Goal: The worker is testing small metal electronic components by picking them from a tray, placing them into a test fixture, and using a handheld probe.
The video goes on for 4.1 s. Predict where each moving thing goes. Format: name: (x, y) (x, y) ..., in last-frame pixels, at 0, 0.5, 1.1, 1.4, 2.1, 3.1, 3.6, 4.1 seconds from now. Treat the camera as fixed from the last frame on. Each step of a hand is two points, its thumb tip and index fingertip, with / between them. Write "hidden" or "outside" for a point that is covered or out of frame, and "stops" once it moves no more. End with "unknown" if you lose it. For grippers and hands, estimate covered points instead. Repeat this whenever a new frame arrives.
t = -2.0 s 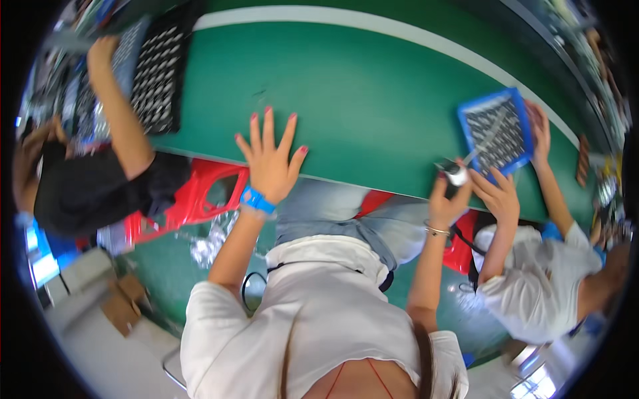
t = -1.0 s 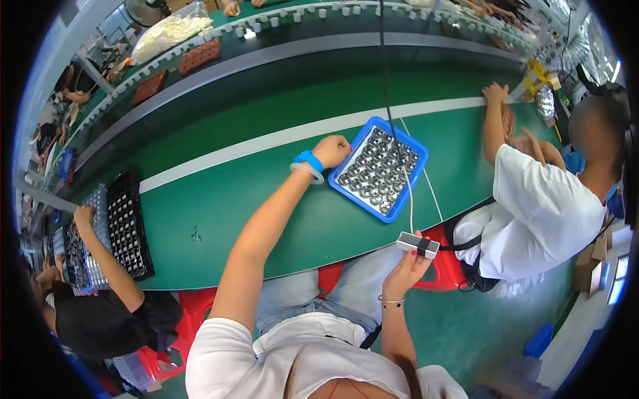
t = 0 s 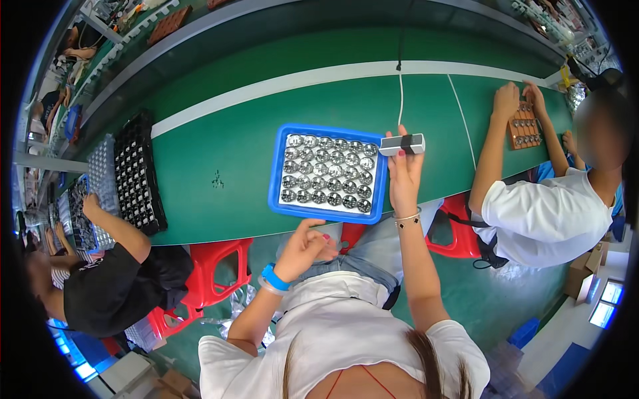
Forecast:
blue plastic tray of metal components: (329, 174) (311, 171) stops
white and black corded test probe: (402, 145) (394, 142) (387, 142) (402, 150) (400, 155) (402, 172) (374, 188) (390, 196)
small round metal component: (369, 151) (353, 149) (359, 143) (352, 146) (347, 139) stops
small round metal component: hidden hidden hidden hidden hidden (351, 188) (355, 185) (341, 178)
left hand: (325, 238)/(325, 225) (355, 155)/(353, 150) (357, 152)/(354, 148) (355, 156)/(352, 149) (352, 166)/(351, 161) (351, 180)/(349, 174) (355, 197)/(353, 191) (352, 200)/(352, 194)
right hand: (401, 150)/(413, 131) (387, 152)/(393, 131) (383, 151)/(388, 131) (397, 157)/(405, 137) (395, 165)/(405, 144) (396, 182)/(405, 163) (376, 199)/(377, 177) (386, 208)/(394, 185)

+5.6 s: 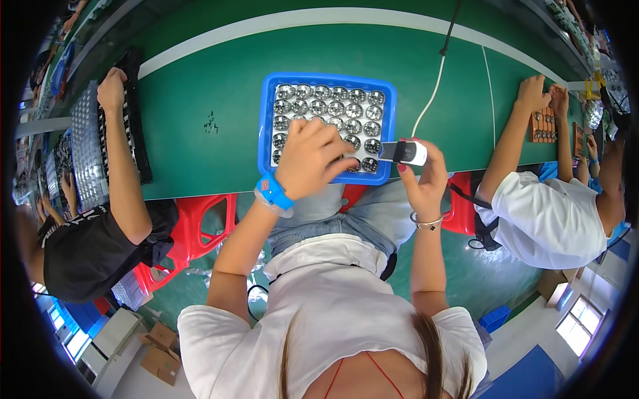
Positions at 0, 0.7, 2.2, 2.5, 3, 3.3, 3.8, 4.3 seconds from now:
white and black corded test probe: (404, 153) (406, 140) (388, 109) (406, 98) (384, 94) (404, 90) (365, 93) (375, 105)
small round metal component: hidden hidden hidden hidden (365, 94) (351, 94) hidden hidden
left hand: (351, 167)/(352, 159) (352, 157)/(351, 149) (355, 119)/(354, 114) (357, 113)/(350, 106) (359, 103)/(356, 97) (343, 98)/(342, 90) (340, 104)/(335, 99) (332, 115)/(329, 107)
right hand: (397, 165)/(413, 140) (400, 152)/(416, 129) (387, 122)/(397, 99) (405, 109)/(420, 87) (384, 108)/(390, 86) (401, 101)/(417, 78) (367, 109)/(371, 85) (376, 119)/(385, 95)

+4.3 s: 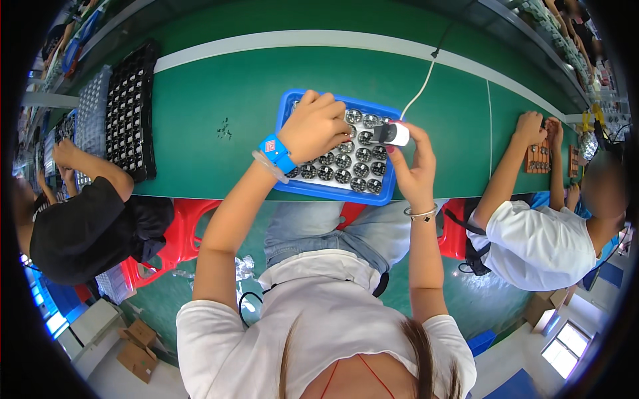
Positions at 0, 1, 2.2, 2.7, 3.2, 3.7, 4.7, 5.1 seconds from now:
white and black corded test probe: (390, 134) (375, 149) (378, 162) (362, 178) (381, 171) (364, 169) (363, 143) (358, 142)
left hand: (348, 139)/(346, 131) (343, 154)/(344, 145) (339, 167)/(341, 160) (334, 186)/(337, 178) (323, 179)/(325, 169) (315, 182)/(316, 175) (326, 150)/(323, 141) (328, 150)/(326, 143)
right hand: (390, 147)/(400, 124) (377, 162)/(382, 139) (375, 172)/(386, 150) (366, 191)/(371, 169) (379, 181)/(392, 160) (361, 181)/(372, 159) (365, 154)/(371, 132) (361, 154)/(368, 132)

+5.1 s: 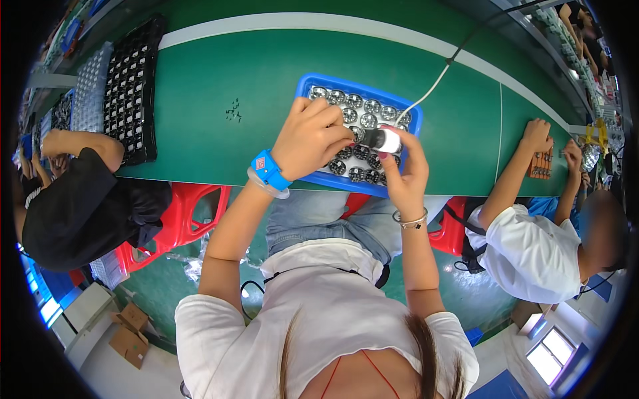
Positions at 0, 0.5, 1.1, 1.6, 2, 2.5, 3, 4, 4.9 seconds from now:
white and black corded test probe: (381, 140) (386, 120) (400, 107) (393, 104) (391, 102) (400, 97) (352, 115) (393, 130) (400, 143)
small round metal component: hidden hidden hidden (367, 103) (339, 98) hidden hidden hidden hidden
left hand: (349, 145)/(348, 138) (349, 125)/(347, 119) (354, 115)/(349, 110) (357, 110)/(354, 105) (337, 104)/(338, 98) (339, 103)/(338, 99) (325, 124)/(326, 117) (339, 138)/(339, 129) (339, 149)/(338, 138)
right hand: (383, 153)/(392, 130) (386, 132)/(393, 111) (398, 120)/(409, 99) (394, 116)/(402, 96) (390, 115)/(400, 94) (397, 111)/(410, 90) (360, 132)/(365, 106) (394, 143)/(402, 121) (400, 155)/(411, 130)

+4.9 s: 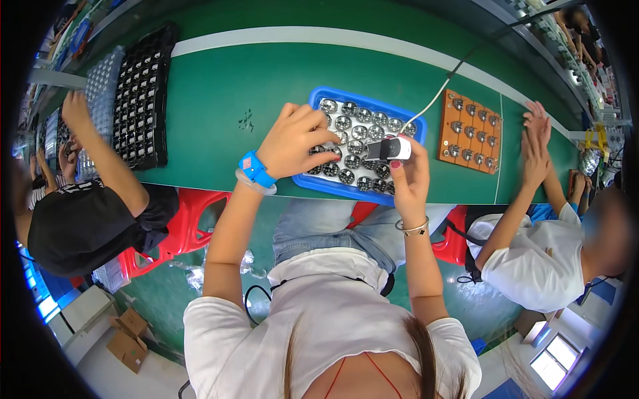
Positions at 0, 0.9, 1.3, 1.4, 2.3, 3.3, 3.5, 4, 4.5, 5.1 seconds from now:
white and black corded test probe: (389, 150) (393, 158) (365, 177) (359, 179) (367, 178) (343, 178) (367, 166) (348, 178) (363, 166) (351, 165)
left hand: (332, 156)/(332, 146) (333, 166)/(332, 158) (330, 184)/(334, 176) (332, 184)/(336, 177) (340, 191)/(345, 175) (320, 182)/(320, 176) (313, 181)/(313, 176) (324, 187)/(326, 174) (316, 172)/(312, 163) (323, 172)/(321, 165)
right hand: (389, 161)/(399, 138) (392, 170)/(407, 146) (365, 189)/(370, 166) (363, 189)/(366, 167) (366, 189)/(371, 165) (346, 190)/(347, 166) (360, 180)/(368, 157) (352, 191)/(352, 167) (361, 180)/(369, 155) (352, 177)/(357, 152)

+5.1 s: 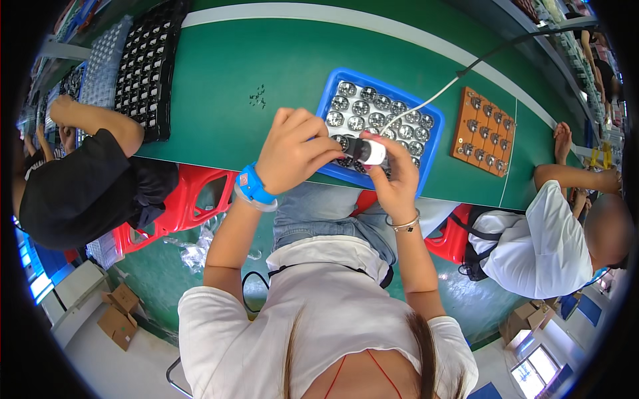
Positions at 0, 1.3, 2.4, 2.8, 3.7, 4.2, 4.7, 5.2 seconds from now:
blue plastic tray of metal components: (378, 132) (378, 132) (378, 132) (378, 132) (378, 132) (381, 130) (403, 17) outside
white and black corded test probe: (366, 151) (389, 121) (402, 107) (408, 108) (420, 110) (514, 164) (514, 159) (514, 140)
small round metal component: hidden hidden (350, 91) (364, 100) hidden hidden hidden hidden
left hand: (336, 156)/(335, 148) (336, 117)/(336, 108) (349, 99)/(347, 90) (360, 111)/(360, 104) (353, 105)/(359, 93) (363, 180)/(372, 123) (396, 51)/outside (434, 41)/(450, 20)
right hand: (366, 164)/(374, 138) (386, 135)/(398, 110) (399, 120)/(411, 97) unknown

